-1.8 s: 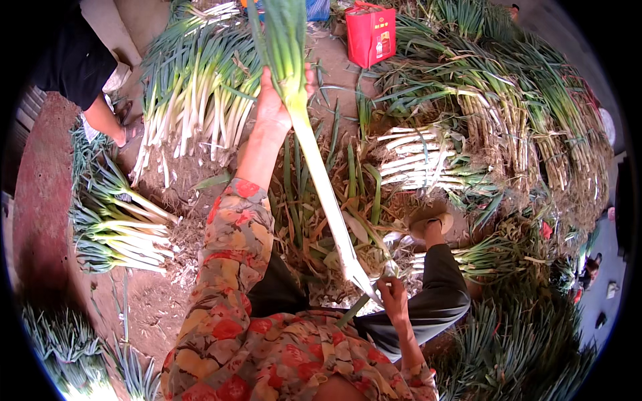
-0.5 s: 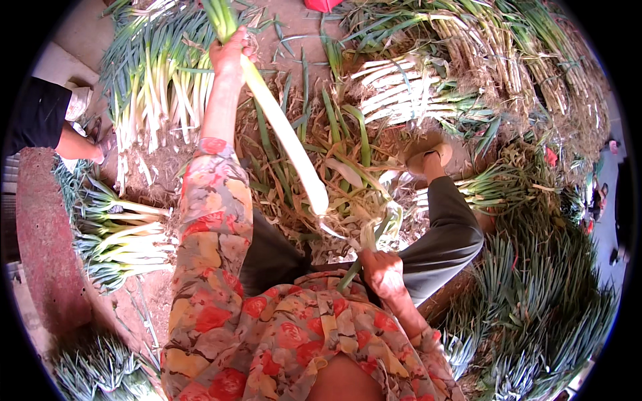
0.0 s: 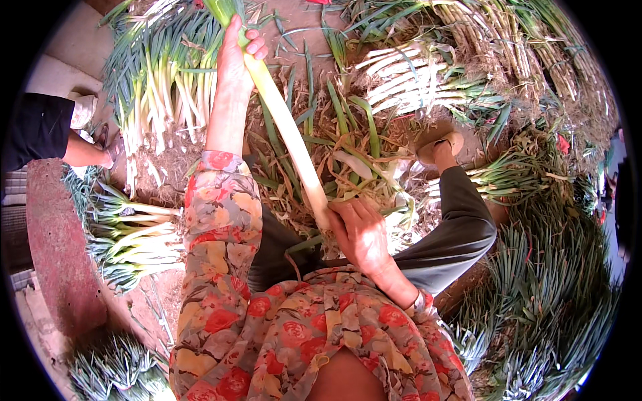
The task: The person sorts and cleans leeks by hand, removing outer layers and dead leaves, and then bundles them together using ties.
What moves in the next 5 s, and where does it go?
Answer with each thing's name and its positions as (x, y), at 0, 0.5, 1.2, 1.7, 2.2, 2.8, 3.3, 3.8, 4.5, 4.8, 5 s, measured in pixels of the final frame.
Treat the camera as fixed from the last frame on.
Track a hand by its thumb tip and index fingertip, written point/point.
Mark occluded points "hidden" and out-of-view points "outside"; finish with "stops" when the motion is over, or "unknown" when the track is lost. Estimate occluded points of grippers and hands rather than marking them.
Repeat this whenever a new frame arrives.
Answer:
large peeled leek: (265, 85) (261, 84) (265, 87) (289, 87) (256, 82) (269, 41) (144, 81) (159, 70) hidden hidden hidden
thin unpeeled leek: (340, 58) (340, 58) (340, 58) (340, 58) (340, 58) (340, 58) (340, 58) (340, 58) (325, 67) (335, 105) (359, 160)
left hand: (235, 19)/(247, 28) (208, 27)/(251, 25) (210, 33)/(264, 36) (234, 27)/(284, 30) (210, 29)/(253, 30) (294, 48)/(293, 52) (152, 83)/(133, 75) (231, 96)/(235, 89) (314, 112)/(313, 115) (365, 160)/(357, 176) (345, 205)/(335, 214)
right hand: (332, 215)/(339, 210) (400, 228)/(400, 225) (321, 221)/(334, 206) (356, 205)/(350, 211) (419, 219)/(416, 218) (347, 204)/(349, 198) (350, 206)/(354, 195) (310, 212)/(317, 205) (331, 189)/(331, 180) (338, 155)/(337, 153) (373, 213)/(378, 214)

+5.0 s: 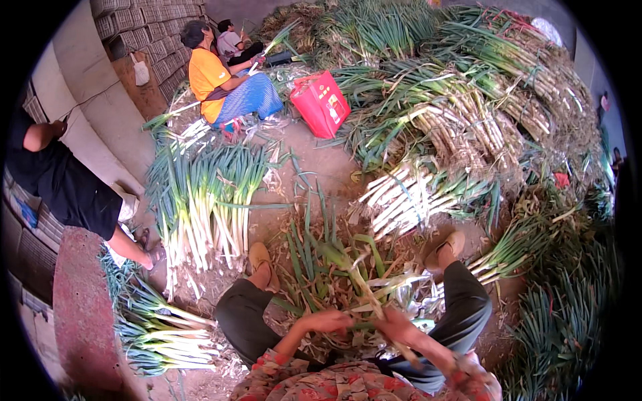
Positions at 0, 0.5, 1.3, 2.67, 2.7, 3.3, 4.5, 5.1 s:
thin unpeeled leek: (361, 284) (583, 233) (488, 280) hidden hidden hidden hidden hidden
few thin green leek leaves: (301, 175) (301, 175) (301, 175) (301, 175) (301, 175) (301, 175) (407, 259) (459, 196)
small knife: hidden hidden hidden (370, 285) (368, 284) (353, 223) hidden hidden
left hand: (353, 320)/(347, 329) (347, 307)/(342, 296) (350, 316)/(351, 305) (295, 264)/(283, 262) (293, 262)/(281, 261) (316, 275)/(301, 265) (384, 272)/(373, 231) (366, 296)/(366, 295)
right hand: (375, 322)/(381, 323) (574, 357)/(578, 323) (459, 295)/(462, 297) (370, 287)/(376, 278) (363, 284)/(368, 275) (332, 210)/(335, 198) (455, 181)/(438, 187) (543, 139)/(534, 135)

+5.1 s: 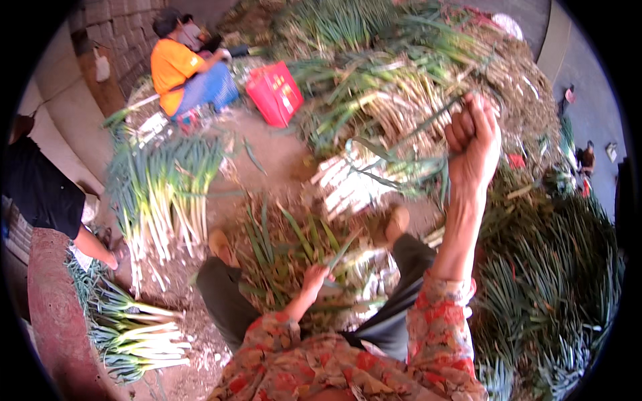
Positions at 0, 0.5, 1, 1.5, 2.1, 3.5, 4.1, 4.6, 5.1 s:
heap of leek peelings and leaves: (306, 263) (306, 263) (306, 263) (306, 263) (306, 263) (289, 283) (295, 295) (294, 293) (286, 284)
few thin green leek leaves: (401, 155) (348, 277) (316, 289) (198, 312) hidden hidden hidden hidden hidden
long green leek leaf: hidden hidden hidden hidden hidden (351, 322) (351, 322) (320, 311) (317, 306)
left hand: (329, 268)/(329, 268) (346, 269)/(338, 237) (363, 310)/(360, 309) (189, 292)/(198, 301) (136, 298)/(139, 295) (284, 288)/(269, 285) (287, 246)/(275, 226) (280, 311)/(279, 298) (260, 313)/(253, 303)
right hand: (477, 101)/(468, 98) (331, 266)/(330, 263) (315, 253)/(316, 251) (299, 182)/(298, 176) (312, 224)/(312, 219) (294, 293)/(296, 294) (345, 312)/(363, 324) (309, 306)/(317, 310) (285, 289)/(281, 288)

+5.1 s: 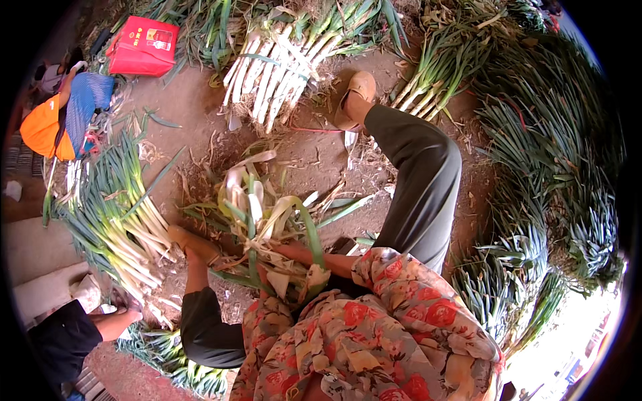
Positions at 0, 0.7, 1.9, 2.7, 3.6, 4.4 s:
heap of leek peelings and leaves: (266, 233) (257, 240) (517, 57) stops
long green leek leaf: (311, 231) (306, 220) (366, 87) (336, 113) (527, 43) hidden
left hand: (263, 275)/(250, 268) (194, 270)/(203, 262) (128, 272)/(127, 266) (163, 294)/(159, 290) (177, 227)/(171, 218) (194, 233)/(190, 222)
right hand: (266, 245)/(263, 242) (245, 226)/(239, 215) (435, 161)/(433, 164) (380, 88)/(381, 89) (575, 53)/(573, 63) (423, 213)/(426, 210)

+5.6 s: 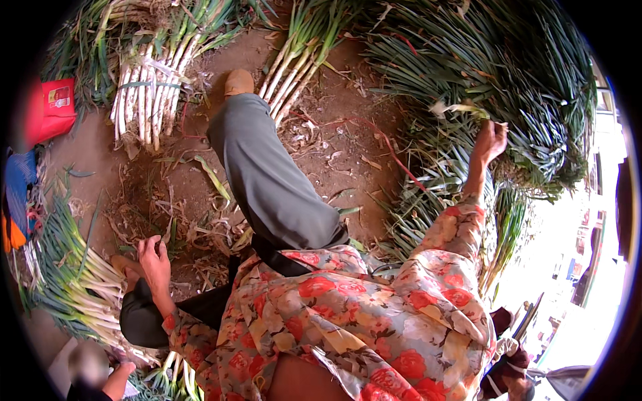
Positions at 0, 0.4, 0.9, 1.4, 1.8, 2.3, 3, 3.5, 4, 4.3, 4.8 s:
small knife: (160, 241) (168, 222) (171, 229) (174, 235) (177, 240) (179, 234) (180, 232) (177, 233) (186, 225) hidden hidden
pale strip of leek peel: (461, 109) (516, 116) (512, 148) hidden hidden hidden hidden hidden hidden hidden hidden
handful of leek leaf scraps: hidden hidden hidden (347, 216) (347, 216) (347, 216) (362, 225) (379, 212) (477, 194) (503, 194) hidden
left hand: (160, 243)/(156, 237) (169, 227)/(166, 220) (168, 218)/(166, 211) (170, 231)/(167, 225) (180, 247)/(176, 242) (189, 247)/(186, 241) (185, 249)/(182, 242) (182, 248)/(178, 241) (192, 240)/(189, 233) (202, 244)/(197, 241) (209, 231)/(203, 230)
right hand: (488, 120)/(486, 121) (579, 139)/(577, 133) (576, 161)/(567, 150) (368, 222)/(369, 223) (363, 207)/(360, 202) (340, 231)/(367, 226) (359, 223)/(361, 227) (374, 211)/(371, 217) (511, 168)/(503, 173) (555, 169)/(547, 164) outside

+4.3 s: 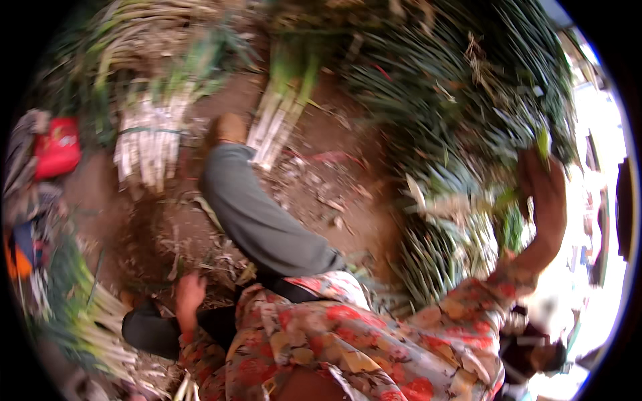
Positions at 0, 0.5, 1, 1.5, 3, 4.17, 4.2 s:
small knife: hidden hidden hidden hidden (231, 251) (217, 266) (216, 267)
left hand: (206, 275)/(201, 273) (212, 263)/(206, 262) (206, 256)/(199, 254) (224, 266)/(219, 260) (252, 267)/(243, 266) (234, 279)/(230, 272) (231, 282)/(227, 274)
right hand: (533, 163)/(526, 161) outside (163, 163)/(158, 152) (201, 176)/(205, 169) (213, 166)/(218, 160) (203, 162)/(197, 159) (205, 161)/(197, 159)

